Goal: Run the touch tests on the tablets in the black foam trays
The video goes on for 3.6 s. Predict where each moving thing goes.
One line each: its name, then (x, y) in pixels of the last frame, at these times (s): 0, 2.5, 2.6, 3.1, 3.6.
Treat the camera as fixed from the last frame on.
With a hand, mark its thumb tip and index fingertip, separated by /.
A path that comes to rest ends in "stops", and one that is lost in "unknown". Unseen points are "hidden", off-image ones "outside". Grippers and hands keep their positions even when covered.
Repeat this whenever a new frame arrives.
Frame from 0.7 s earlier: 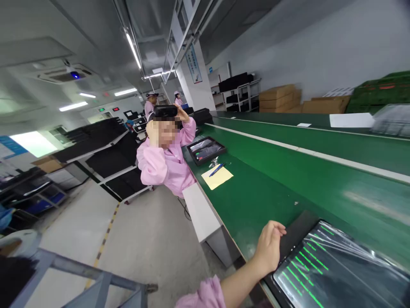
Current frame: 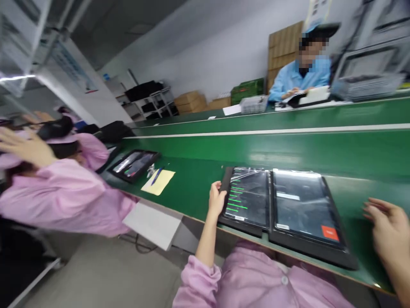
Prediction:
left hand: (224, 191)/(221, 183) (231, 196)/(224, 189) (231, 196)/(224, 189) (229, 194)/(223, 188) (225, 193)/(220, 184)

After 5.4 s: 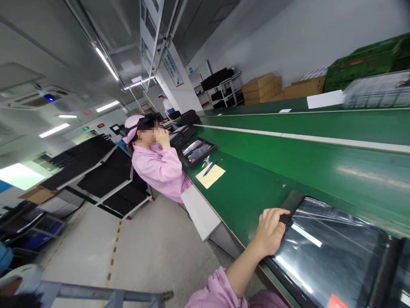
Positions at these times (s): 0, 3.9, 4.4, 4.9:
left hand: (282, 221)/(291, 215) (366, 211)/(379, 221) (369, 223)/(381, 214) (369, 209)/(381, 212)

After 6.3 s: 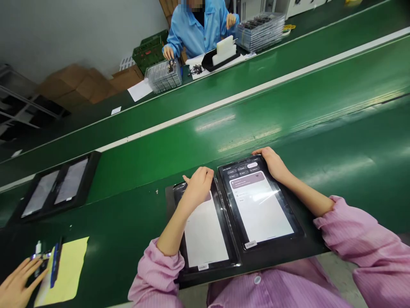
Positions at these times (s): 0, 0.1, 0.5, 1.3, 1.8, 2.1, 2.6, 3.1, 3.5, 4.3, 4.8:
left hand: (209, 168)/(213, 176) (203, 166)/(210, 172) (216, 177)/(215, 163) (205, 181)/(209, 173) (205, 181)/(209, 176) (213, 200)/(215, 169) (191, 206)/(198, 175) (193, 197)/(201, 174) (220, 199)/(223, 194) (206, 190)/(223, 192) (206, 187)/(223, 187)
right hand: (264, 149)/(253, 156) (264, 148)/(253, 155) (263, 144)/(253, 157) (255, 158)/(258, 148) (262, 159)/(260, 146) (264, 192)/(257, 151) (257, 180)/(250, 162) (265, 181)/(264, 179) (273, 180)/(276, 175) (275, 180)/(277, 174) (274, 181)/(272, 170)

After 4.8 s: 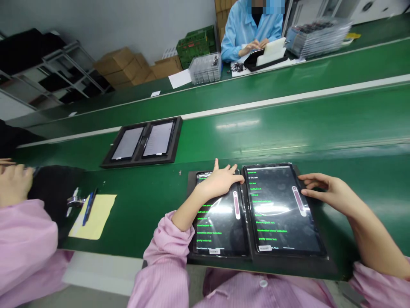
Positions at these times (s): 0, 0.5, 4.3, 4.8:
black foam tray with two tablets: (144, 142) (144, 142) hidden (238, 218)

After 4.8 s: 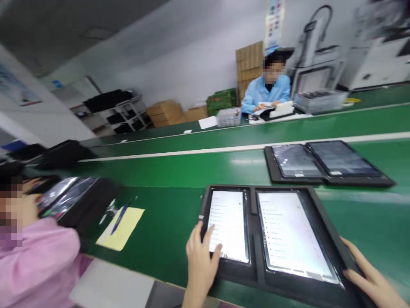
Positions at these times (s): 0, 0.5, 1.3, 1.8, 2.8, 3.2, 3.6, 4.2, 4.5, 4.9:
black foam tray with two tablets: (258, 235) (260, 228) (260, 226) (260, 230) (271, 235) stops
left hand: (219, 241)/(217, 227) (212, 230)/(208, 219) (224, 241)/(215, 218) (215, 235)/(204, 215) (236, 211)/(234, 201) (245, 208)/(242, 199) (242, 206)/(238, 207) (232, 195)/(234, 198) (229, 193)/(227, 200) (246, 197)/(247, 201)
right hand: (341, 260)/(336, 234) (274, 255)/(266, 235) (292, 244)/(281, 236) (332, 218)/(320, 198) (299, 202)/(294, 202) (292, 212)/(288, 212) (278, 209)/(284, 205) (307, 189)/(295, 200) (301, 199)/(291, 208) (306, 195)/(303, 205)

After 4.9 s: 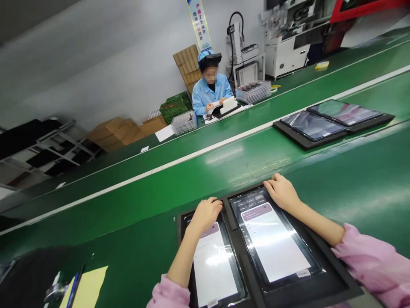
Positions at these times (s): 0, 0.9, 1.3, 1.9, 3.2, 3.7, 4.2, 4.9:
left hand: (218, 204)/(222, 207) (206, 212)/(212, 205) (206, 212)/(215, 206) (209, 204)/(218, 206) (232, 223)/(224, 200) (229, 221)/(224, 199) (229, 222)/(229, 201) (226, 217)/(224, 198)
right hand: (265, 181)/(266, 190) (248, 193)/(259, 183) unknown

